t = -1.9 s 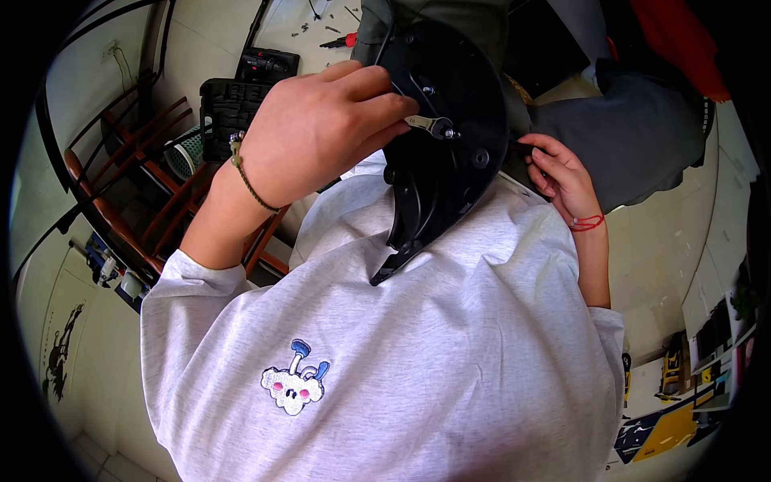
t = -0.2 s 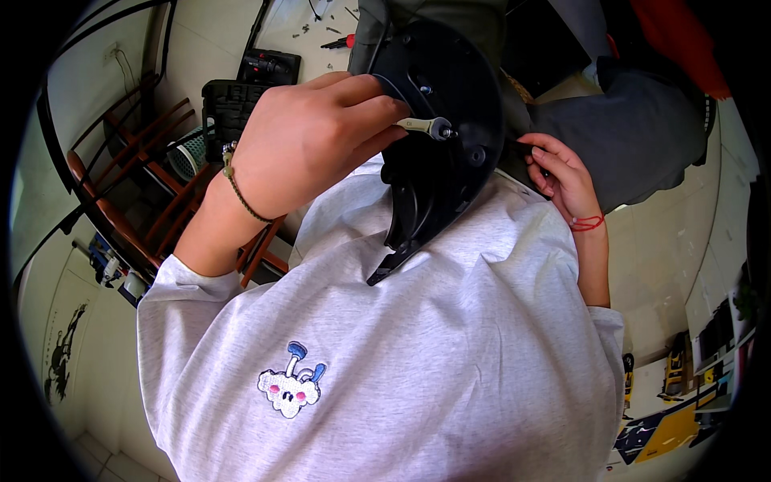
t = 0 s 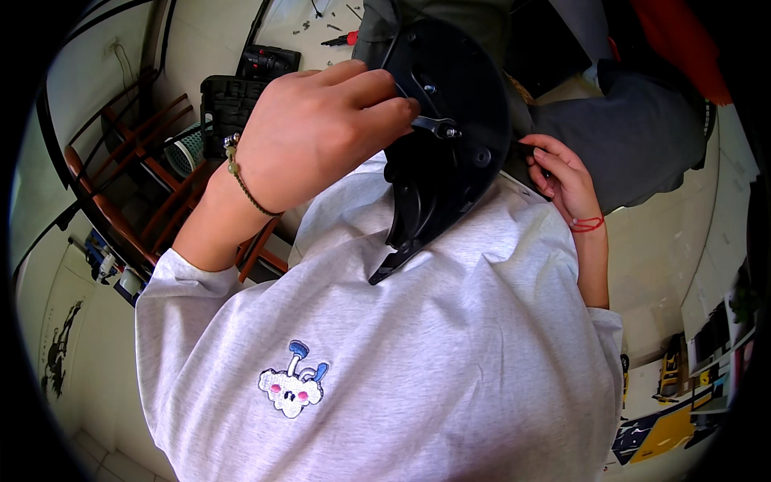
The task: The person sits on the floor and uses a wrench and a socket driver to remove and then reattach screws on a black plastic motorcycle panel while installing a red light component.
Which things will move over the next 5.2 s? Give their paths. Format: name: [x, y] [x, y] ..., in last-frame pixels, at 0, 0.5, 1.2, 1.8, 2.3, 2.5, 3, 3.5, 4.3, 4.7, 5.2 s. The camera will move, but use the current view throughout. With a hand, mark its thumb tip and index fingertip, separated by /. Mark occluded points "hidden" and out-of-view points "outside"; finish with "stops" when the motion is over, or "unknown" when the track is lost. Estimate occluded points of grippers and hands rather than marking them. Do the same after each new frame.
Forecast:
black socket driver: [522, 148] [525, 150] [535, 158] [538, 161] [540, 157] [540, 155] [541, 155] [541, 155] [541, 154] [537, 156] [532, 181]
right hand: [539, 152]/[521, 142] [539, 153]/[521, 142] [548, 195]/[530, 146] [552, 193]/[534, 154] [551, 185]/[535, 149] [552, 180]/[536, 146] [553, 174]/[536, 147] [552, 174]/[535, 148] [550, 167]/[535, 141] [559, 165]/[547, 133] [557, 195]/[542, 130]

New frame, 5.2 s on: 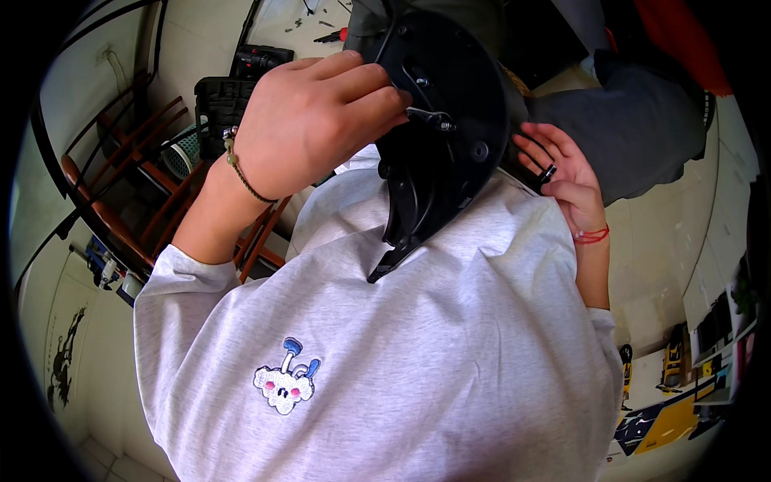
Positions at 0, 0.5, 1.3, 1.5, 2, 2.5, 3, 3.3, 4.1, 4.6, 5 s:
black socket driver: [530, 175] [533, 173] [533, 173] [531, 171] [532, 171] [541, 166] [538, 163] [540, 157] [537, 159] [533, 160] [531, 162]
right hand: [556, 188]/[539, 123] [555, 170]/[548, 133] [551, 190]/[542, 149] [552, 185]/[543, 152] [553, 179]/[538, 155] [555, 173]/[545, 145] [551, 187]/[544, 149] [560, 175]/[542, 146] [556, 167]/[543, 137] [557, 162]/[537, 142] [553, 164]/[535, 144]

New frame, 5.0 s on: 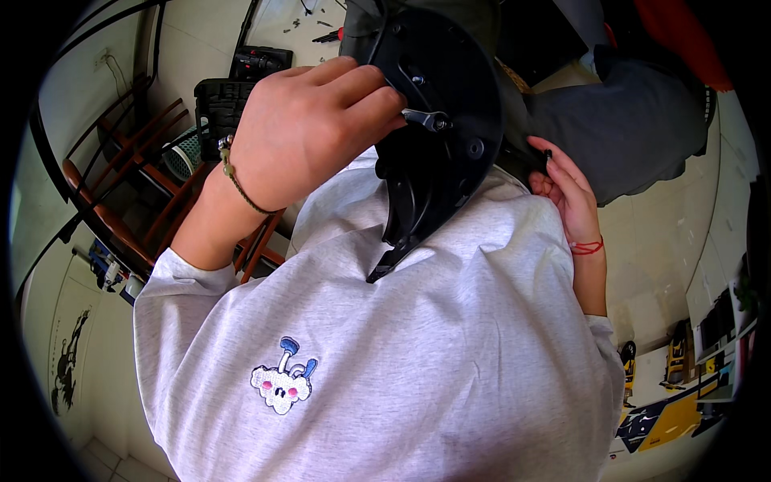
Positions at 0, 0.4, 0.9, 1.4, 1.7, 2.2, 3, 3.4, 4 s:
right hand: [552, 161]/[534, 141] [551, 161]/[531, 142] [571, 159]/[552, 138] [537, 182]/[534, 134] [548, 168]/[539, 146] [554, 164]/[552, 142] [560, 164]/[541, 129] [544, 185]/[543, 128] [549, 168]/[539, 147]

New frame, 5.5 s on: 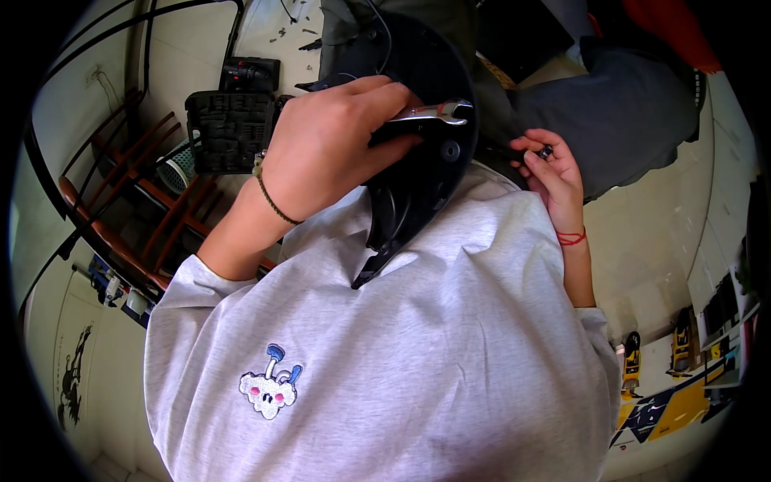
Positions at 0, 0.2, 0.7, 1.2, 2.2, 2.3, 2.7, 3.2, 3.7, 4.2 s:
silver combination wrench: [412, 116] [408, 123] [404, 124] [411, 121] [411, 110] [413, 116] [413, 117] [410, 107] [381, 93] [399, 106]
left hand: [402, 138]/[405, 112] [405, 138]/[399, 118] [405, 138]/[395, 115] [407, 139]/[402, 113] [412, 137]/[408, 109] [411, 136]/[407, 109] [414, 136]/[407, 114] [401, 137]/[401, 110] [374, 119]/[390, 106] [403, 137]/[387, 119]

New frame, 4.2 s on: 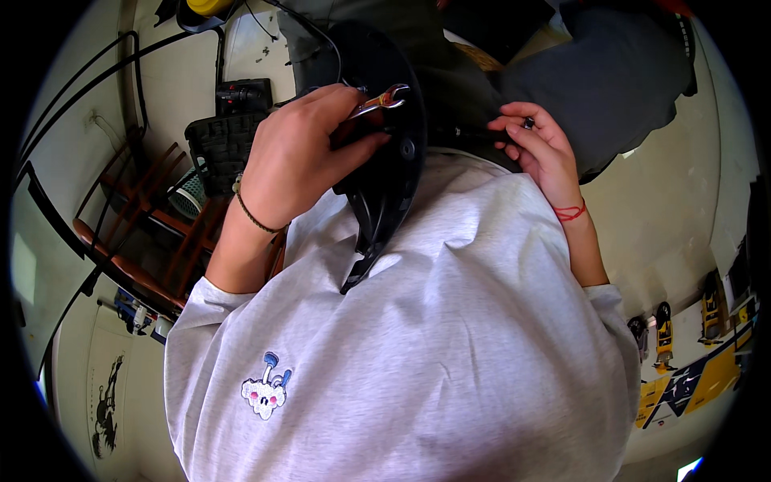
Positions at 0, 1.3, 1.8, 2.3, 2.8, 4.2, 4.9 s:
silver combination wrench: [365, 108] [346, 111] [351, 124] [333, 112] [281, 123] [292, 85] [248, 168]
black plastic motorcycle panel: [383, 140] [375, 141] [377, 141] [381, 136] [347, 134] [371, 102] [289, 104]
red tail light: hidden hidden hidden [416, 186] [408, 203] hidden [359, 148]
left hand: [374, 138]/[356, 123] [368, 136]/[350, 123] [365, 135]/[355, 120] [359, 129]/[348, 115] [330, 136]/[326, 119] [326, 88]/[338, 82] [316, 131]/[293, 105]
right hand: [516, 126]/[504, 109] [473, 148]/[467, 139] [434, 140]/[435, 135] [423, 136]/[430, 132] [405, 128]/[415, 123] [384, 65]/[406, 86] [325, 92]/[341, 106]

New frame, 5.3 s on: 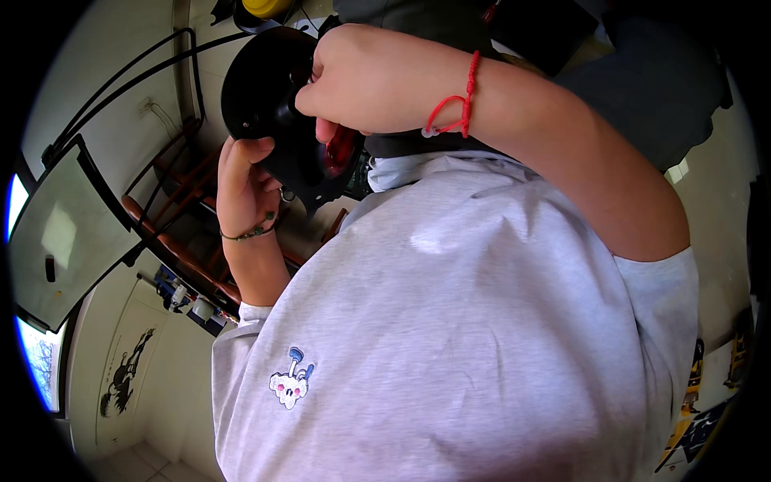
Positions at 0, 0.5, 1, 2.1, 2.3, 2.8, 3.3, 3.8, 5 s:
silver combination wrench: [286, 194] [252, 229] hidden [330, 166] [331, 172] [327, 190] [340, 194] [343, 194] [544, 69]
black plastic motorcycle panel: [282, 106] [261, 130] [293, 150] [402, 110] [405, 112] [409, 119] [423, 116] [415, 114] [563, 161]
black socket driver: hidden [458, 72] hidden [577, 118] [581, 124] hidden hidden hidden [625, 199]
red tail light: [341, 145] [290, 124] [338, 231] [492, 176] [502, 180] [554, 183] [603, 177] [622, 173] [585, 191]
left hand: [260, 140]/[272, 120] [206, 193]/[213, 129] [243, 221]/[259, 156] [333, 123]/[375, 97] [336, 131]/[379, 100] [336, 147]/[382, 98] [341, 134]/[393, 86] [339, 134]/[391, 82] [592, 159]/[582, 146]
right hand: [317, 113]/[339, 125] [429, 96]/[410, 58] [394, 212]/[347, 179] [530, 181]/[496, 166] [525, 190]/[509, 175] [549, 212]/[576, 179] [598, 202]/[629, 159] [625, 220]/[655, 160] [599, 176]/[599, 151]

